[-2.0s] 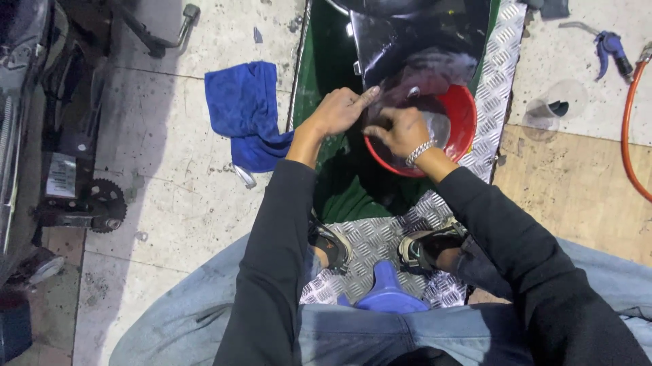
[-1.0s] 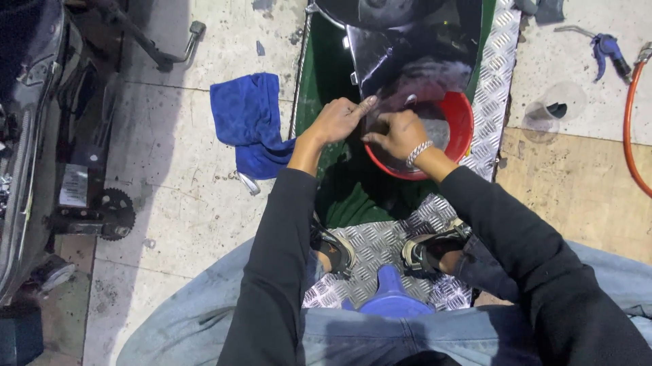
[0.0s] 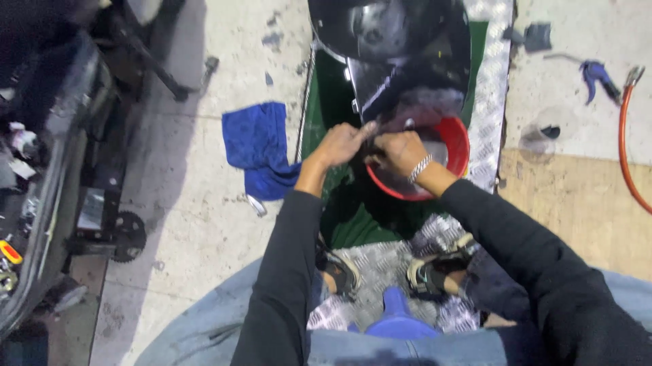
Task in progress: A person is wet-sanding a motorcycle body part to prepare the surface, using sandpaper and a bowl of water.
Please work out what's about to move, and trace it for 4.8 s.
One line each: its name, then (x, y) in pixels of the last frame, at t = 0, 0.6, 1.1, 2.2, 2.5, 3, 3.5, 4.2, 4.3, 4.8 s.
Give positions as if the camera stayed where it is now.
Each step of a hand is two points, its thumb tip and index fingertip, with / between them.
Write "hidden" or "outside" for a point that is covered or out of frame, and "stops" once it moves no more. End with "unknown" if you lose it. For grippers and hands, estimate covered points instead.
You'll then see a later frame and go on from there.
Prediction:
black motorcycle fairing panel: (395, 51) (394, 29) (396, 29) (397, 26) (396, 27) (399, 25) (398, 24) (399, 25) (400, 25) (414, 65)
small dark sandpaper piece: (373, 150) (377, 151) (372, 151) (369, 149) (370, 146) (369, 148) (368, 150) (370, 149) (374, 148) (415, 163)
left hand: (371, 126)/(355, 153) (376, 126)/(357, 153) (373, 127)/(354, 154) (375, 126)/(356, 153) (374, 127)/(354, 152) (375, 126)/(355, 152) (377, 124)/(355, 152) (377, 126)/(356, 153) (377, 127)/(358, 153) (395, 117)/(371, 137)
right hand: (375, 157)/(381, 153) (374, 161)/(382, 151) (372, 162)/(379, 154) (369, 162)/(380, 154) (374, 159)/(383, 152) (370, 159)/(380, 152) (370, 159)/(382, 153) (372, 158)/(380, 153) (378, 156)/(382, 151) (402, 159)/(404, 161)

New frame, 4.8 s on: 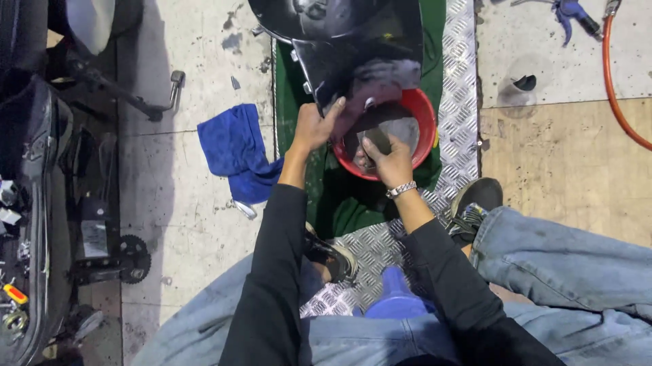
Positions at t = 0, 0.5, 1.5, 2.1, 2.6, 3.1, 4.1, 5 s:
black motorcycle fairing panel: (351, 41) (317, 14) (282, 7) (286, 8) (284, 10) (295, 2) (291, 7) (298, 3)
small dark sandpaper piece: (376, 141) (364, 135) (345, 125) (344, 123) (361, 127) (348, 121) (356, 120) (354, 110)
left hand: (345, 98)/(326, 123) (329, 69)/(330, 71) (298, 68)/(282, 49) (298, 66)/(285, 49) (296, 67)/(284, 51) (314, 66)/(300, 50) (307, 69)/(292, 51) (314, 77)/(298, 60)
right hand: (362, 139)/(365, 141) (353, 126)/(360, 127) (320, 116)/(324, 123) (320, 119)/(327, 124) (339, 133)/(337, 126) (332, 109)/(334, 118) (330, 101)/(335, 122) (335, 106)/(348, 109)

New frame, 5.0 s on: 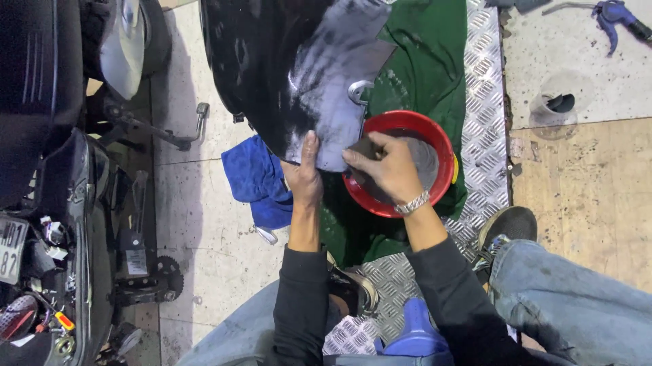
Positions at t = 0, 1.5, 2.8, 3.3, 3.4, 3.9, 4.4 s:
black motorcycle fairing panel: (293, 63) (217, 102) (246, 103) (282, 135) (284, 135) (257, 132) (270, 145)
small dark sandpaper piece: (362, 154) hidden (322, 159) stops
left hand: (314, 131)/(297, 115) (218, 204)/(238, 176) (281, 192)/(320, 164) (292, 150)/(249, 118) (287, 152)/(241, 134) (396, 99)/(345, 78) (417, 117)/(389, 88)
right hand: (339, 154)/(354, 154) (281, 260)/(269, 203) (367, 159)/(364, 157) (389, 163)/(388, 171) (389, 168)/(384, 170) (402, 193)/(384, 184) (405, 202)/(397, 196)

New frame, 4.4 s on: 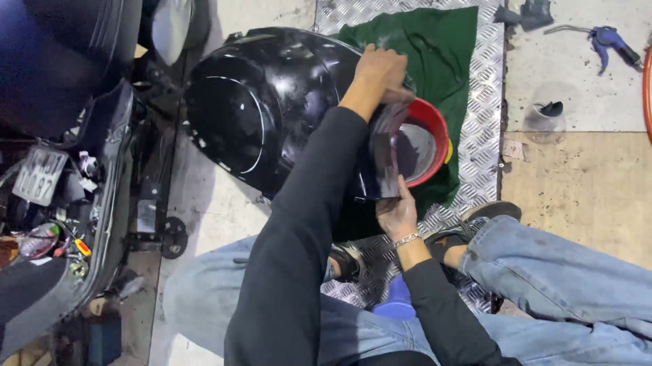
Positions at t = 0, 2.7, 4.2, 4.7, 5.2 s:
black motorcycle fairing panel: (290, 110) (291, 142) (289, 125) (294, 116) (295, 115)
small dark sandpaper piece: (382, 153) (382, 153) hidden (364, 132) (365, 147)
left hand: (417, 100)/(397, 74) (337, 151)/(311, 134) (350, 190)/(352, 165) (363, 176)/(347, 133) (362, 173)/(342, 132)
right hand: (399, 176)/(393, 171) (383, 173)/(373, 180) (366, 179)/(364, 150) (362, 166)/(363, 143) (358, 168)/(364, 153)

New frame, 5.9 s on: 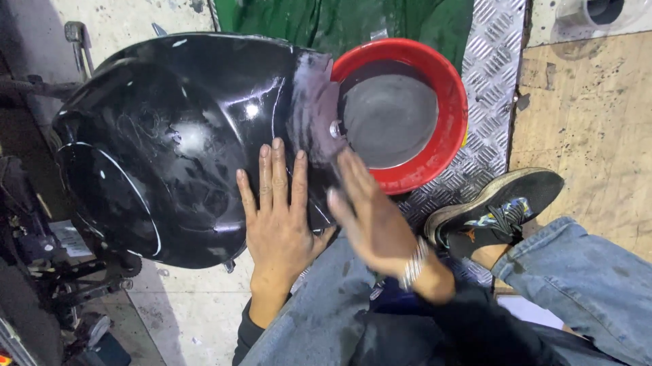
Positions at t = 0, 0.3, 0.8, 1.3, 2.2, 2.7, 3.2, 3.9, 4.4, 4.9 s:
small dark sandpaper piece: (343, 163) (347, 175) (354, 161) (356, 164) (350, 173) (355, 157) (356, 175) (364, 173) (359, 164) (355, 186)
right hand: (332, 200)/(339, 157) (329, 212)/(340, 165) (338, 200)/(351, 159) (339, 196)/(352, 157) (334, 210)/(345, 165) (338, 194)/(348, 156) (342, 206)/(352, 166) (363, 205)/(353, 166) (357, 199)/(349, 157) (340, 228)/(339, 177)

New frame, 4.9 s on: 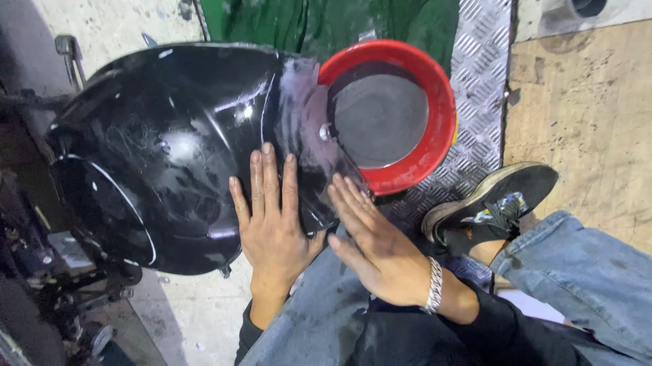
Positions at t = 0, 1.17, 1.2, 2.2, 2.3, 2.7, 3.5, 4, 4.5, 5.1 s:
small dark sandpaper piece: (343, 187) (321, 199) (320, 201) (333, 178) (338, 158) (346, 176) (351, 166) (350, 186) (338, 173) (320, 196)
left hand: (338, 216)/(288, 154) (321, 213)/(288, 155) (327, 217)/(288, 155) (333, 214)/(289, 155) (329, 210)/(290, 155) (332, 210)/(289, 155) (334, 216)/(289, 156) (335, 216)/(290, 157) (335, 215)/(289, 156) (331, 212)/(290, 156)
right hand: (332, 229)/(330, 178) (316, 237)/(319, 184) (317, 238)/(318, 186) (327, 210)/(328, 167) (326, 202)/(334, 159) (331, 213)/(340, 169) (338, 192)/(345, 158) (340, 209)/(348, 172) (331, 207)/(334, 165) (321, 229)/(317, 180)

